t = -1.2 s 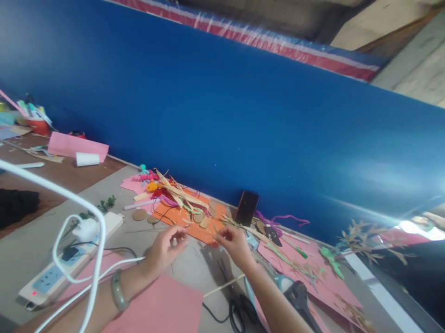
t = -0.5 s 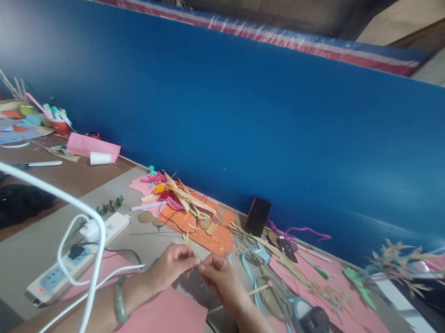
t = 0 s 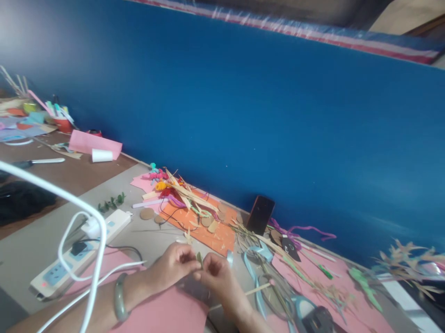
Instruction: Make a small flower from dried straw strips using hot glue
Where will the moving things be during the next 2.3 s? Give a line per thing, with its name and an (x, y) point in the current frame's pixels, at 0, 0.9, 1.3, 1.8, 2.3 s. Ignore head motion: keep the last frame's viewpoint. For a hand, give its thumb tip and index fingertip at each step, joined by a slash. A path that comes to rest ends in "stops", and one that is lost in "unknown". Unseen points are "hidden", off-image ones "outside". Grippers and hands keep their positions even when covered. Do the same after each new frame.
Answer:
left hand: (200, 263)/(193, 270) (204, 263)/(196, 274) (200, 262)/(195, 270) (205, 260)/(196, 268) (200, 251)/(194, 255)
right hand: (195, 270)/(206, 274) (200, 264)/(207, 274) (205, 256)/(209, 276) stops

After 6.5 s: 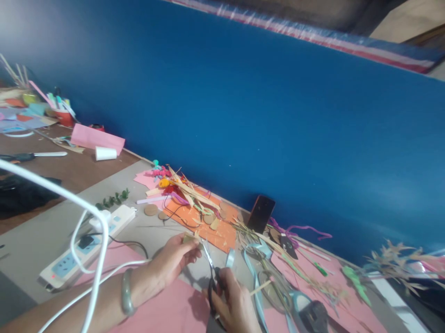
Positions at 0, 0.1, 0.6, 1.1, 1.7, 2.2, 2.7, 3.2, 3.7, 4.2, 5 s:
green dried leaf piece: (191, 240) (190, 240) (195, 243) (201, 249) (199, 245) (200, 249) (200, 249) (200, 249) (200, 249) (201, 252) (203, 258)
black-handled scissors: (213, 276) (213, 276) (224, 279) (224, 281) (231, 282) (227, 284) (228, 286) (228, 285) (229, 287) stops
left hand: (200, 240)/(197, 245) (201, 241)/(197, 245) (202, 242)/(199, 245) (207, 249)/(206, 255) (205, 245)/(203, 250) (207, 249)/(205, 253) (208, 250)/(205, 254) (207, 252)/(205, 256) (208, 255)/(207, 259) (209, 256)/(209, 262) (211, 260)/(210, 268)
right hand: (211, 288)/(218, 289) (211, 287)/(218, 289) (223, 295)/(228, 286) (233, 301)/(235, 292) (239, 303)/(245, 298) (237, 302)/(240, 296) (237, 301)/(240, 297) (240, 302)/(242, 298) (243, 303)/(244, 302) stops

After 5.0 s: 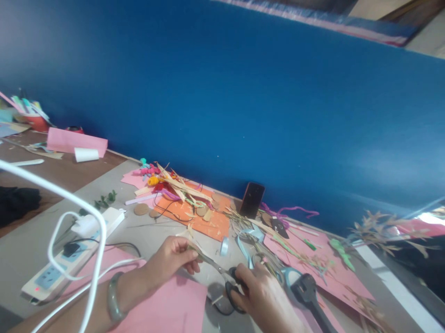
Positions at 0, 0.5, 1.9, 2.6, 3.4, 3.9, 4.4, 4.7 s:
green dried leaf piece: (194, 249) (195, 255) (198, 263) (197, 253) stops
left hand: (202, 250)/(202, 258) (202, 255)/(202, 265) (205, 266)/(202, 278) (200, 250)/(199, 253) (203, 255)/(200, 255) (202, 255)/(200, 255) (202, 256)/(201, 258) (202, 258)/(201, 260)
right hand: (240, 285)/(240, 286) (243, 286)/(241, 286) (238, 288)/(234, 287) (238, 300)/(246, 293) (230, 302)/(243, 297) (229, 302)/(244, 296) (233, 299)/(243, 295) (240, 298)/(245, 295)

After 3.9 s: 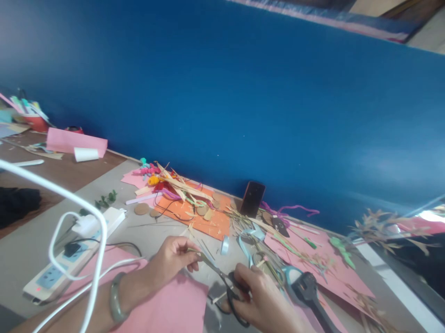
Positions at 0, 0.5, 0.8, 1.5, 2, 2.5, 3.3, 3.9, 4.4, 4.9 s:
green dried leaf piece: (195, 253) (195, 252) (194, 251) (194, 253) (195, 257) (196, 258) (197, 261) (197, 264) (197, 266) (202, 270)
black-handled scissors: (227, 280) (227, 280) (227, 279) (228, 279) (227, 279) (228, 278) (223, 278) (220, 279) (221, 281) (225, 270)
left hand: (203, 254)/(201, 254) (203, 255)/(202, 257) (202, 257)/(202, 259) (202, 258)/(200, 259) (204, 263)/(201, 267) (204, 263)/(201, 264) (204, 269)/(201, 271) (203, 274)/(201, 276) (203, 277)/(200, 280) (205, 271)/(200, 276)
right hand: (230, 301)/(245, 295) (234, 298)/(244, 294) (241, 296)/(246, 294) (244, 293)/(243, 291) (244, 291)/(243, 289) (244, 287)/(242, 284) (242, 288)/(238, 283) (241, 288)/(235, 282) (240, 288)/(236, 285) (235, 280)/(240, 283)

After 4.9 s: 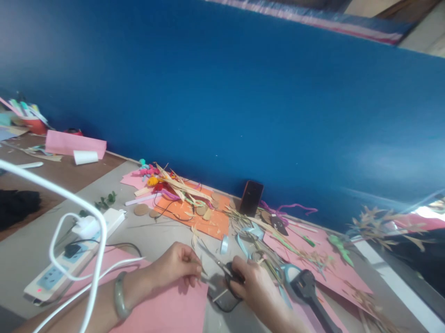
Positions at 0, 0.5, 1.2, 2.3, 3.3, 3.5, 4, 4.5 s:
green dried leaf piece: (202, 269) (206, 268) (209, 276) (200, 268) stops
black-handled scissors: (225, 269) (221, 271) (217, 278) (268, 274) (263, 265) (258, 262) stops
long pale stick: (238, 281) (238, 281) (238, 281) (238, 281) (238, 281) (238, 281) (231, 294) (229, 289)
left hand: (204, 270)/(200, 274) (206, 264)/(209, 261) (210, 280)/(209, 292) (194, 261)/(197, 272) (195, 274)/(193, 285) (194, 275)/(191, 286) (194, 273)/(191, 285) (187, 238)/(193, 232)
right hand: (235, 279)/(239, 281) (217, 273)/(223, 272) (216, 289)/(222, 284) (272, 281)/(275, 280) (273, 265)/(269, 263) (273, 263)/(269, 265) (239, 259)/(236, 267) (220, 253)/(217, 254)

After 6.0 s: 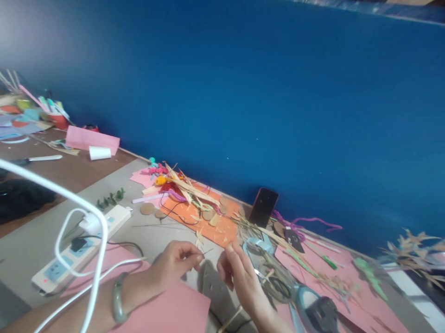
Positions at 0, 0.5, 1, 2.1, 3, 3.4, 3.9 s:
thin straw sliver: (207, 253) (203, 256) (200, 252) (200, 255) (200, 265) stops
left hand: (203, 254)/(202, 263) (199, 241)/(197, 252) (201, 248)/(191, 259) (201, 250)/(192, 266) (204, 256)/(201, 274) stops
right hand: (228, 243)/(223, 272) (217, 254)/(207, 255) (213, 266)/(199, 249) (216, 270)/(200, 255) (218, 278)/(201, 267) stops

